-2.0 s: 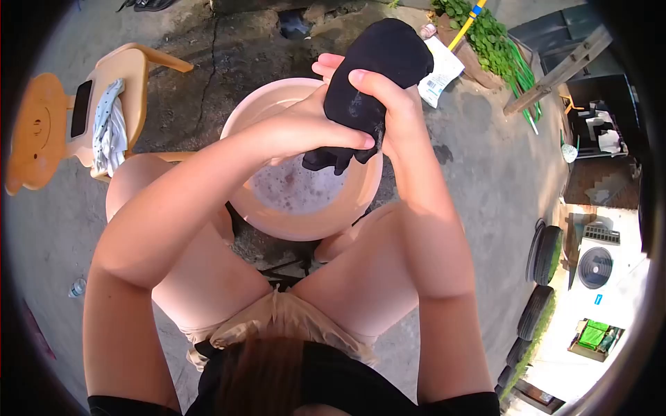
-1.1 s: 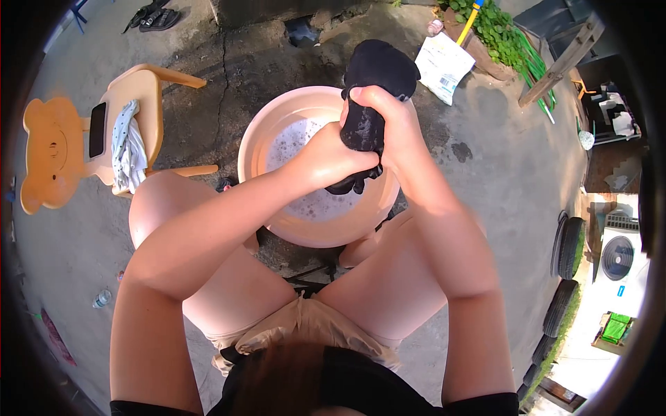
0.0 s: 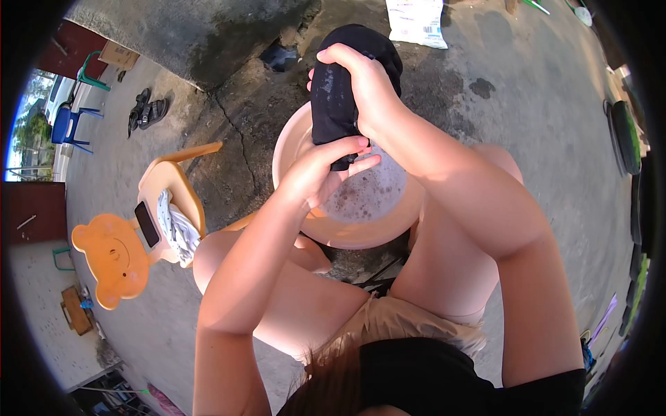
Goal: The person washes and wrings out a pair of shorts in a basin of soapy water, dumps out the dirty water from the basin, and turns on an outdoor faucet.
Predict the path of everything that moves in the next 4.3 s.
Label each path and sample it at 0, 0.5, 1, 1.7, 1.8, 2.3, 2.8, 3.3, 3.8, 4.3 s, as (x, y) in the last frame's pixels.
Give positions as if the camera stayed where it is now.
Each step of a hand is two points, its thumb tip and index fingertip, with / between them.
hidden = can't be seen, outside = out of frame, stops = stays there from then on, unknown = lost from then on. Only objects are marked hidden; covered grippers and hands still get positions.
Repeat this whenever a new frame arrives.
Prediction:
black shorts: (341, 92) (345, 87) (345, 105) (302, 130) (291, 120) (281, 95) (268, 89) (320, 116) (307, 115) (316, 163)
left hand: (363, 141)/(365, 122) (359, 137)/(355, 144) (339, 171)/(336, 137) (289, 123)/(275, 107) (272, 123)/(262, 99) (235, 109)/(241, 84) (191, 95)/(196, 82) (248, 107)/(241, 103) (309, 148)/(298, 142) (249, 129)/(266, 109)
right hand: (325, 55)/(321, 66) (332, 51)/(328, 61) (318, 85)/(319, 94) (330, 187)/(328, 171) (305, 195)/(305, 165) (294, 122)/(304, 148) (320, 69)/(339, 107) (342, 62)/(329, 69) (307, 108)/(323, 118) (325, 102)/(333, 100)

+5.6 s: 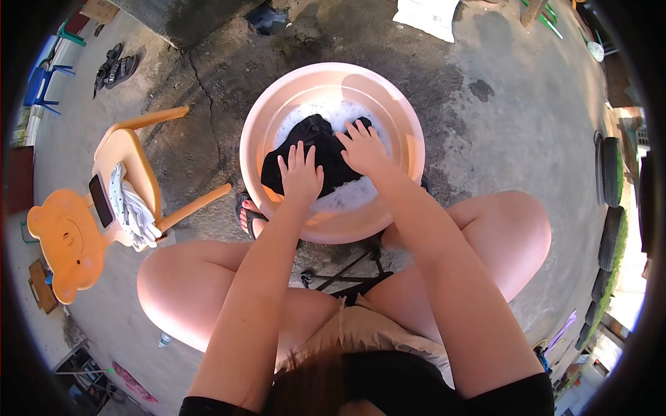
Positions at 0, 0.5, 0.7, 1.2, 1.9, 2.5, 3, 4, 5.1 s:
black shorts: (316, 156) (328, 155) (325, 151) (327, 148) (332, 142) (333, 144) (329, 147) (322, 145) (326, 140)
left hand: (318, 168)/(310, 146) (327, 161)/(314, 144) (327, 156)/(311, 141) (320, 155)/(308, 144) (320, 175)/(316, 165) (308, 181)/(303, 175) (311, 179)/(305, 175) (290, 149)/(301, 149) (308, 168)/(313, 140)
right hand: (345, 150)/(341, 133) (339, 160)/(344, 139) (338, 154)/(345, 147) (344, 153)/(344, 135) (371, 159)/(382, 159) (382, 130)/(382, 126) (372, 172)/(374, 146) (357, 134)/(350, 128) (357, 155)/(344, 135)

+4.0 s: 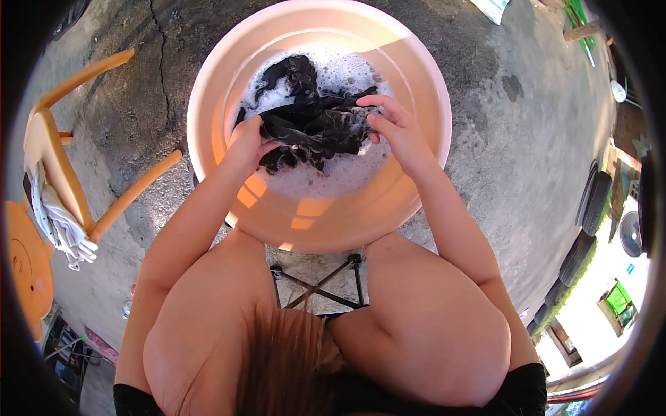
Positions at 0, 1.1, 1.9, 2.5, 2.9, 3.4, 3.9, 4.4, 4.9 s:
black shorts: (310, 120) (316, 107) (318, 113) (309, 111) (312, 110) (317, 163) (307, 126) (310, 140) (300, 127)
left hand: (262, 117)/(277, 116) (284, 141)/(297, 105) (280, 120)/(282, 114) (274, 63)/(265, 56) (286, 76)/(306, 64) (288, 134)/(286, 123) (251, 77)/(271, 87) (277, 105)/(273, 106) (224, 61)/(227, 64)
right hand: (369, 118)/(360, 106) (354, 134)/(342, 105) (373, 112)/(371, 102) (365, 107)/(372, 109) (372, 94)/(351, 72) (349, 136)/(360, 125) (374, 91)/(362, 98) (365, 111)/(356, 117) (358, 130)/(360, 125)

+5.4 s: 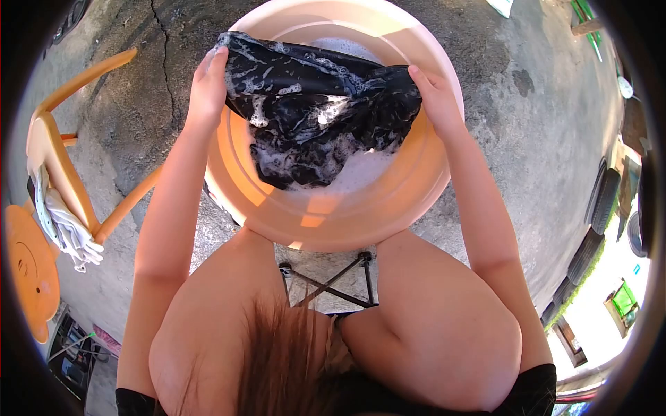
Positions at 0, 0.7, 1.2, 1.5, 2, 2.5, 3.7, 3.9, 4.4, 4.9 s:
black shorts: (316, 104) (324, 124) (328, 123) (327, 126) (332, 138) (327, 150) (330, 145) stops
left hand: (223, 48)/(226, 45) (294, 119)/(290, 96) (278, 98)/(273, 96) (272, 124)/(271, 112) (308, 134)/(312, 125) (285, 109)/(274, 102) (281, 115)/(278, 106) (279, 117)/(278, 104) (276, 119)/(272, 99) (262, 131)/(256, 110)
right hand: (410, 68)/(403, 74) (366, 117)/(368, 92) (408, 104)/(398, 92) (406, 128)/(404, 129) (383, 117)/(378, 104) (380, 143)/(376, 135) (388, 112)/(384, 106) (380, 117)/(380, 110) (382, 111)/(376, 107) (409, 105)/(406, 96)

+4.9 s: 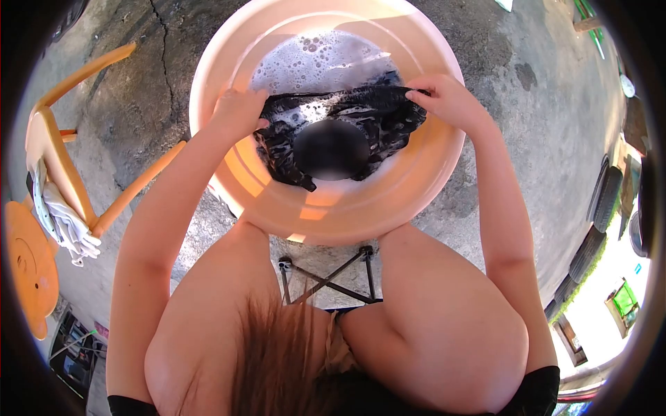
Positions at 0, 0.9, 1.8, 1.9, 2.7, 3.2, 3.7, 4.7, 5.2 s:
black shorts: (335, 133) (420, 395) (441, 375) (449, 409) (384, 379) (395, 373) outside outside hidden

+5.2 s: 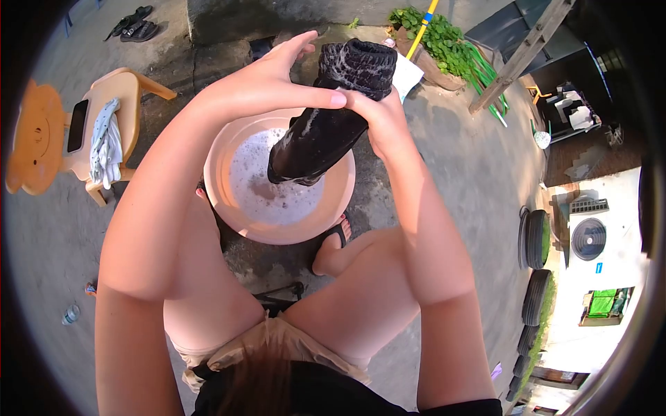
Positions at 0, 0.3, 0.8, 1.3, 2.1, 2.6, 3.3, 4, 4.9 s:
black shorts: (333, 112) (344, 104) (340, 102) (330, 109) (336, 86) (346, 101) (346, 106) (322, 123) (334, 108)
left hand: (334, 102)/(319, 37) (364, 139)/(362, 83) (360, 117)/(356, 92) (356, 126)/(354, 112) (368, 95)/(341, 63) (353, 130)/(351, 105) (357, 128)/(356, 110) (350, 89)/(333, 87) (352, 142)/(342, 121)
right hand: (340, 95)/(341, 70) (349, 69)/(351, 52) (356, 52)/(343, 50) (340, 72)/(331, 66) (326, 80)/(319, 76) (355, 70)/(335, 62) (364, 61)/(346, 61) (315, 144)/(300, 124) (327, 86)/(320, 82)

